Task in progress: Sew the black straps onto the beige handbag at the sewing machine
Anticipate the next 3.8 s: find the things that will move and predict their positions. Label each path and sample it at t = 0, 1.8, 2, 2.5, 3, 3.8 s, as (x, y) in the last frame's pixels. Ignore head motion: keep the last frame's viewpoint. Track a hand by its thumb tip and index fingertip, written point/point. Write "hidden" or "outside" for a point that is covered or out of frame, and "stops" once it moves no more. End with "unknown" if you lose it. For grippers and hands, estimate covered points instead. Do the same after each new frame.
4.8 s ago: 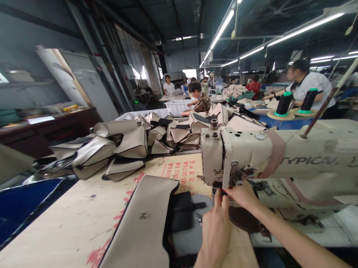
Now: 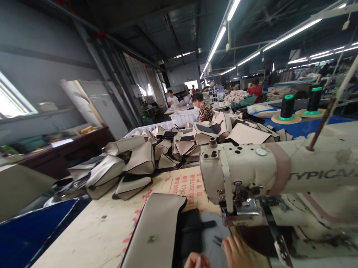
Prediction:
pink thread snips: hidden (228, 244) (238, 235) (252, 236) (257, 228) (258, 218)
right hand: (232, 246)/(225, 247) (229, 246)/(230, 246) (238, 240)/(239, 238) (252, 243)/(252, 234) (259, 226)/(261, 210) (252, 216)/(253, 209)

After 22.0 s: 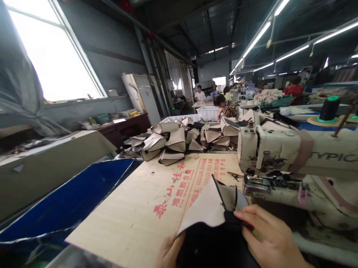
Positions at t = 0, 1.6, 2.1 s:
beige handbag with black trim: (213, 227) hidden (226, 212)

